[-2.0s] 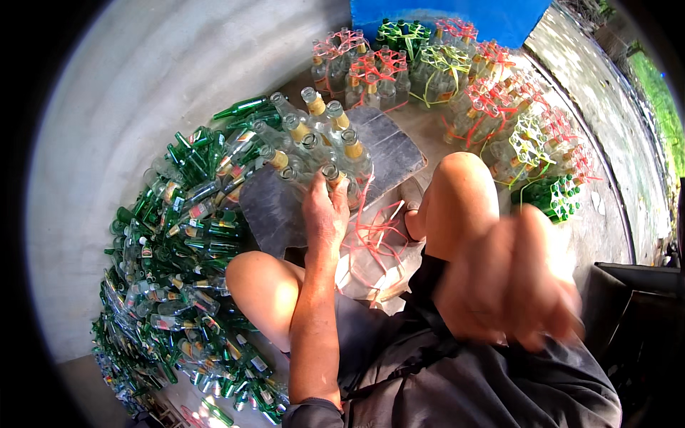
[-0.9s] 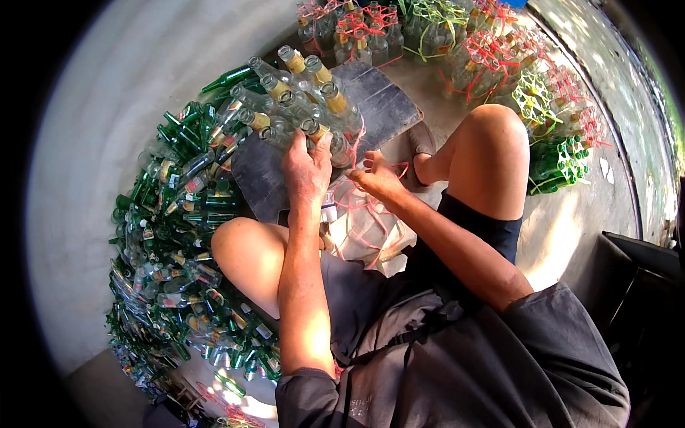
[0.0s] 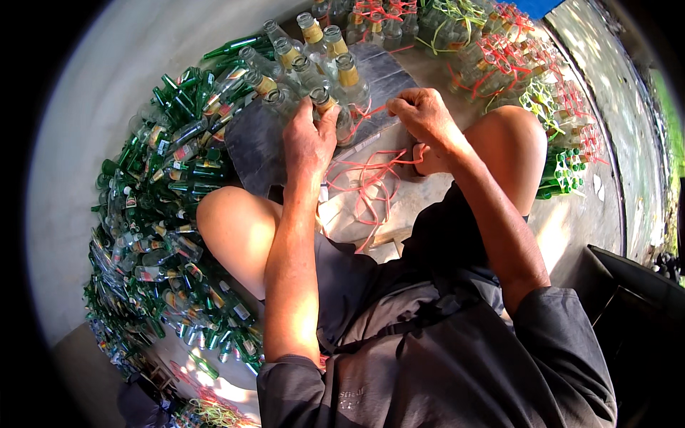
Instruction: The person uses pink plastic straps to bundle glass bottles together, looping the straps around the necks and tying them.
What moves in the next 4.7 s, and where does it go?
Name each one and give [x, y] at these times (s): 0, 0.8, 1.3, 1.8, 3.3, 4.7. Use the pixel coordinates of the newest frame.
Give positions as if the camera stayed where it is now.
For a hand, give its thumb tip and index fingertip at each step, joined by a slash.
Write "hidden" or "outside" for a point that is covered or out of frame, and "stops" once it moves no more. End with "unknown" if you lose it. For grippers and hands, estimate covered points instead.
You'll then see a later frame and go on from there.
pink plastic strap: [377, 169] [376, 162] [388, 163] [391, 151] [390, 78] [400, 167]
left hand: [336, 109]/[325, 104] [337, 108]/[324, 104] [338, 110]/[324, 104] [350, 118]/[332, 104] [360, 74]/[342, 66] [356, 70]/[350, 70]
right hand: [393, 104]/[395, 113] [382, 80]/[392, 81] [372, 67]/[382, 66] [364, 53]/[372, 52] [340, 42]/[347, 38] [380, 88]/[385, 86]

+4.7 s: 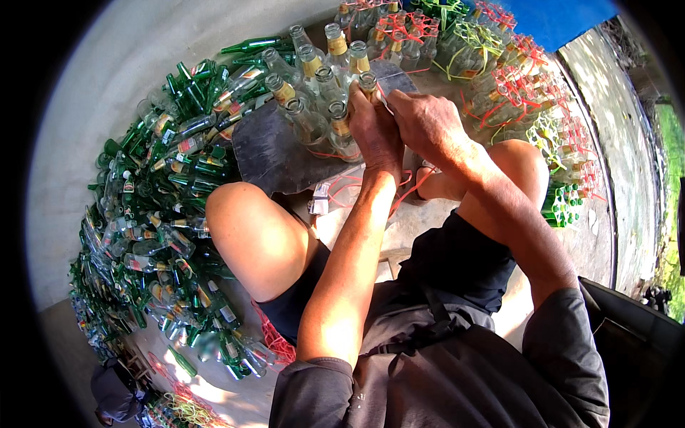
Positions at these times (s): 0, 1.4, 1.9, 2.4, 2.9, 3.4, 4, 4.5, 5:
pink plastic strap: [407, 190] [387, 125] [396, 112] [409, 95] [398, 78] [393, 70] [331, 41] [258, 75] [272, 83]
left hand: [376, 89]/[370, 88] [383, 127]/[382, 118] [364, 128]/[371, 125] [344, 127]/[360, 127] [331, 130]/[346, 126] [320, 134]/[337, 130] [312, 138]/[328, 134] [305, 145]/[321, 139] [306, 141]/[323, 137]
right hand: [398, 110]/[402, 109] [401, 131]/[404, 129] [436, 119]/[440, 117] [493, 76]/[497, 82] [473, 46]/[481, 53] [472, 25]/[482, 34] outside [289, 17]/[311, 14] [295, 25]/[306, 20]

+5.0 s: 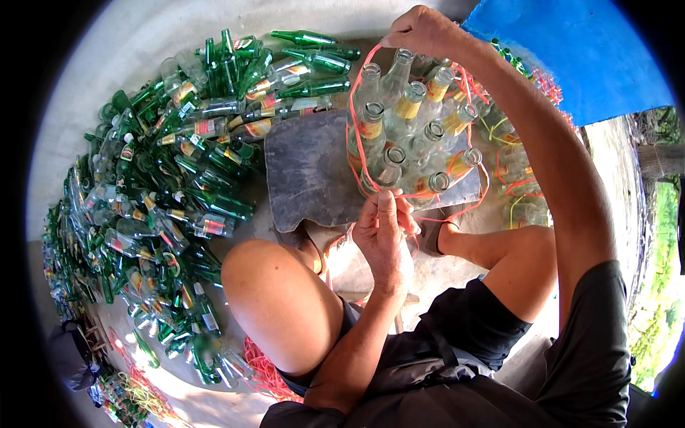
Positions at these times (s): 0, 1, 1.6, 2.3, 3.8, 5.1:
pink plastic strap: [353, 102] [362, 123] [365, 137] [390, 169] [406, 178] [402, 172]
left hand: [385, 192]/[401, 192] [385, 178]/[401, 182] [386, 170]/[400, 173] [423, 203]/[427, 199] [433, 156]/[452, 172] [462, 174]/[454, 165]
right hand: [391, 41]/[402, 41] [426, 61]/[421, 64] [453, 81]/[450, 88] [473, 115]/[469, 110] [460, 188]/[460, 180] [457, 188]/[461, 176]

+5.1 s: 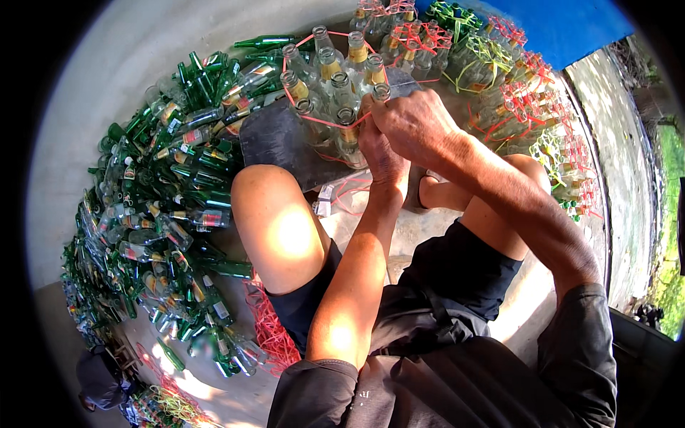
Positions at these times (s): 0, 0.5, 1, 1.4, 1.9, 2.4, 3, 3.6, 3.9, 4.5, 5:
pink plastic strap: [337, 125] [338, 125] [346, 126] [346, 128] [348, 127] [349, 126] [348, 126] [349, 125] [364, 113] stops
left hand: [401, 116]/[391, 110] [388, 113]/[385, 106] [388, 108]/[380, 93] [388, 109]/[379, 92] [389, 108]/[382, 93] [388, 108]/[377, 96] [388, 110]/[386, 100] [392, 118]/[380, 100] [394, 134]/[381, 115] [393, 108]/[403, 113] [381, 109]/[388, 114]
right hand: [386, 124]/[388, 113] [386, 110]/[383, 105] [370, 85]/[373, 83] [363, 85]/[366, 76] [372, 73]/[373, 63] [374, 77]/[389, 72] [396, 90]/[406, 95] [413, 113]/[419, 119] [416, 125]/[418, 131] [412, 181]/[417, 185] [391, 231]/[387, 225]

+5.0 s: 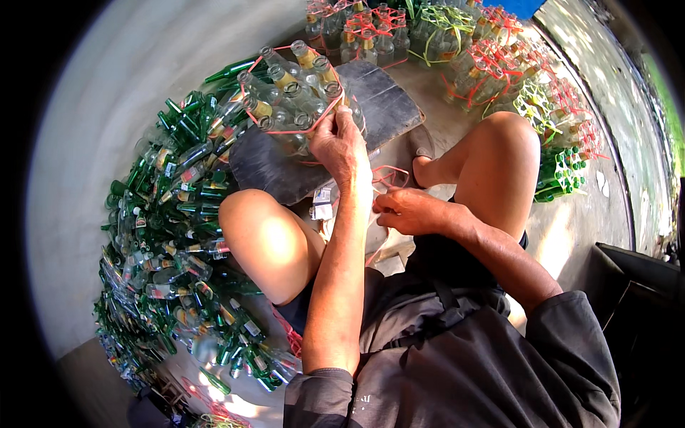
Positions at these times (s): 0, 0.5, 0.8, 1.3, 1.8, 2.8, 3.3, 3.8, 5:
pink plastic strap: [325, 113] [324, 118] [309, 130] [306, 128] [309, 129] [322, 121] [324, 120] [328, 118] [316, 127]
left hand: [339, 105]/[349, 107] [336, 123]/[341, 127] [329, 127]/[334, 133] [329, 124]/[328, 127] [327, 125]/[332, 135] [332, 117]/[356, 126] [333, 115]/[357, 126] [336, 116]/[362, 126] [340, 117]/[359, 120]
right hand: [383, 219]/[379, 213] [373, 130]/[368, 126] [339, 108]/[329, 105] [334, 109]/[336, 109] [332, 106]/[329, 106] [307, 83]/[311, 80] [308, 77]/[312, 73] [308, 71]/[311, 66] [304, 83]/[283, 82]

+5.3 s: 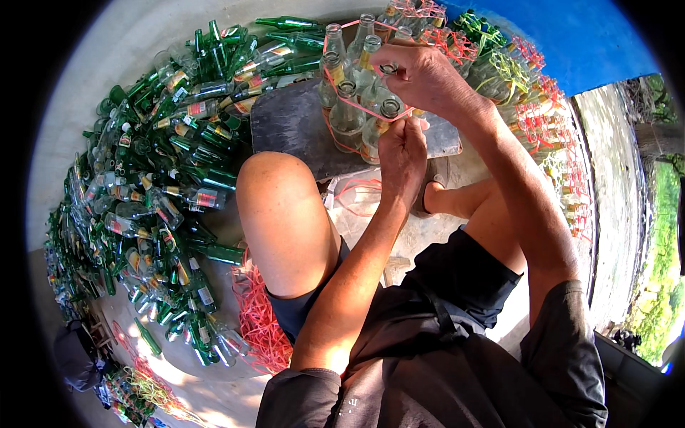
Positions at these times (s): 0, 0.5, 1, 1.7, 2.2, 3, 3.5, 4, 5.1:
pink plastic strap: [385, 119] [384, 120] [392, 119] [392, 108] [393, 106] [361, 160] [347, 175] [367, 192] [365, 113]
left hand: [412, 119]/[426, 130] [411, 124]/[422, 131] [411, 132]/[418, 141] [390, 131]/[398, 137] [388, 127]/[385, 132] [368, 86]/[361, 88] [355, 100]/[350, 104] [367, 107]/[364, 106] [369, 121]/[367, 121]
right hand: [391, 72]/[372, 59] [387, 79]/[371, 65] [390, 83]/[371, 66] [406, 107]/[383, 71] [397, 109]/[382, 72] [399, 109]/[379, 77] [393, 106]/[381, 76] [395, 108]/[383, 75] [403, 88]/[382, 74]

